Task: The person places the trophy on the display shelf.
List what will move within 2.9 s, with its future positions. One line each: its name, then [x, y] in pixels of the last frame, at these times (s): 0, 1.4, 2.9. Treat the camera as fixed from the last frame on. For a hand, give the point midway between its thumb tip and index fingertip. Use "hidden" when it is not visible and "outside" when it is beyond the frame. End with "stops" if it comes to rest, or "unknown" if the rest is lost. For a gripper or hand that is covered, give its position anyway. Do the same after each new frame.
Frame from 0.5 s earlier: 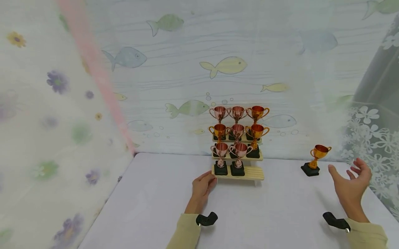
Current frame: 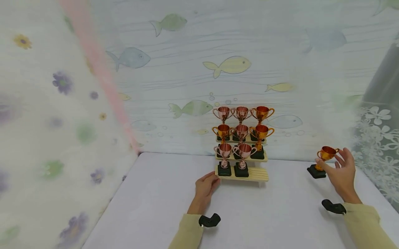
small gold trophy with black base: [322, 162] [307, 170] [269, 165]
right hand: [330, 152] [307, 159] [267, 152]

